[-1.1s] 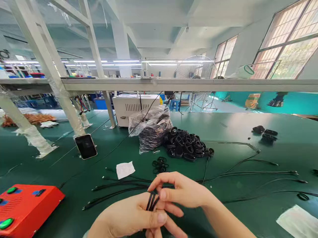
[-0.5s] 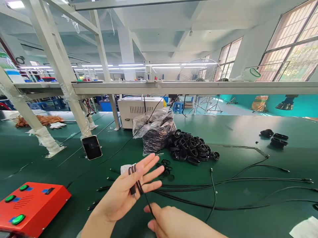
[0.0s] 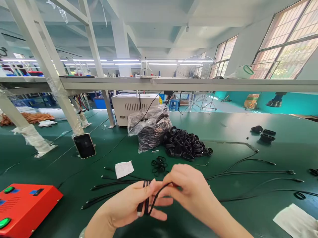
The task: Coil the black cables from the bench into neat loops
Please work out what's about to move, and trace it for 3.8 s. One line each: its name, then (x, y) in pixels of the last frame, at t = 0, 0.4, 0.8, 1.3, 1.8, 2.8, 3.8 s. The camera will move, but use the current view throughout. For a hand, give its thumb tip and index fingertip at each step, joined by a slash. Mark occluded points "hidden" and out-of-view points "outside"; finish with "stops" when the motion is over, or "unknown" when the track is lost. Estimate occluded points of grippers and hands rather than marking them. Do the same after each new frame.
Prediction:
black cable: (148, 198) (134, 185) (137, 177) (150, 186) (136, 184) (137, 170) (145, 174)
left hand: (157, 180)/(170, 186) (142, 167)/(155, 158) (144, 162)/(149, 152) (158, 170)/(163, 166) (145, 165)/(160, 166) (144, 159)/(142, 147) (147, 167)/(151, 181)
right hand: (161, 185)/(162, 188) (158, 183)/(148, 180) (167, 194)/(162, 198) (162, 182)/(162, 184) (170, 169)/(161, 163) (180, 208)/(179, 217) (157, 175)/(161, 190)

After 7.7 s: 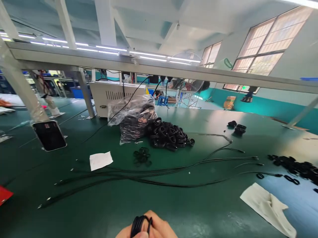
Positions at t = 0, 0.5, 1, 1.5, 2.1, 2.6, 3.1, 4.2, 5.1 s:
black cable: (141, 225) outside (140, 235) (147, 222) (143, 231) (141, 232) (139, 229) (145, 233) (145, 229)
right hand: (134, 236)/(136, 231) outside (143, 230)/(138, 233) (147, 212)/(142, 222) (142, 213)/(141, 226) (139, 220)/(129, 228) (143, 224)/outside (154, 221)/(155, 230) (159, 220)/(150, 219)

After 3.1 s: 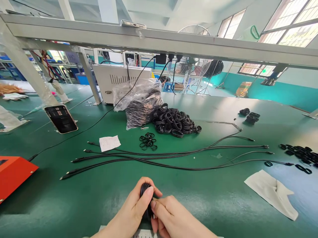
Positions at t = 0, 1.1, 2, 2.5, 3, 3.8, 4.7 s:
black cable: (147, 200) (152, 204) (152, 200) (158, 198) (153, 200) (130, 165) (127, 164)
left hand: (153, 183)/(156, 192) (160, 195)/(161, 192) (161, 207)/(153, 194) (156, 193)/(156, 211) (160, 205)/(155, 219) (136, 162)/(132, 177) (134, 163)/(132, 173)
right hand: (149, 196)/(157, 229) (159, 195)/(161, 202) (164, 195)/(156, 193) (166, 191)/(157, 189) (166, 194)/(156, 192) (142, 148)/(141, 151) (131, 166)/(137, 166)

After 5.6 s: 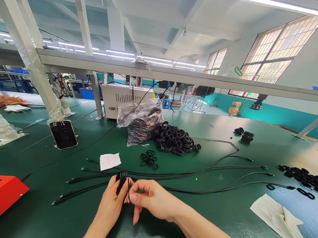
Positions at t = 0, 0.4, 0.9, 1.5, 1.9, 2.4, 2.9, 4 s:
black cable: (122, 181) (130, 185) (143, 200) (140, 197) (135, 188) (131, 189) (135, 193) (144, 200)
small black elastic band: (129, 192) (143, 187) (142, 213) (135, 213) (139, 196) hidden hidden hidden
left hand: (129, 179)/(133, 183) (137, 186)/(139, 194) (144, 208)/(144, 217) (140, 204)/(147, 205) (140, 193)/(141, 200) (140, 191)/(136, 206) (143, 194)/(139, 199) (140, 196)/(142, 179)
right hand: (130, 193)/(134, 198) (142, 194)/(140, 187) (141, 217)/(144, 191) (139, 215)/(142, 191) (137, 200)/(139, 179) (143, 183)/(140, 176) (139, 187)/(135, 181) (147, 185)/(137, 189)

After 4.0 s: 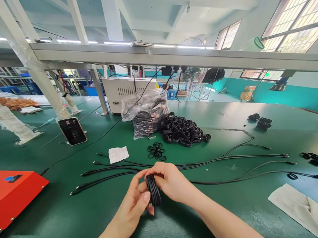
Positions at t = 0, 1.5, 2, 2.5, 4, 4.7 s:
black cable: (154, 190) (148, 178) (144, 181) (144, 183) (143, 200) (149, 183)
left hand: (149, 187)/(150, 171) (149, 182)/(145, 163) (153, 188)/(148, 168) (156, 191)/(152, 171) (139, 216)/(149, 177) (156, 192)/(150, 166)
right hand: (156, 176)/(146, 180) (156, 168)/(147, 167) (152, 180)/(151, 179) (150, 184)/(150, 189) (159, 172)/(162, 177) (145, 173)/(156, 182)

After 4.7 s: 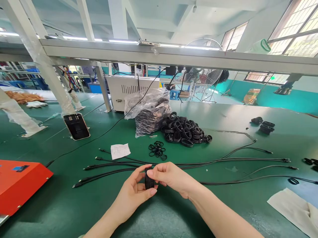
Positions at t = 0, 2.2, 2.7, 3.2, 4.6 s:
black cable: (150, 180) (150, 179) (151, 186) (151, 194) (152, 196)
white wiping cloth: (295, 210) (254, 208) (191, 142) hidden (171, 188)
right hand: (147, 169)/(157, 179) (238, 183)/(245, 192) (185, 135)/(185, 136) (173, 161)/(171, 162) (176, 197)/(163, 190)

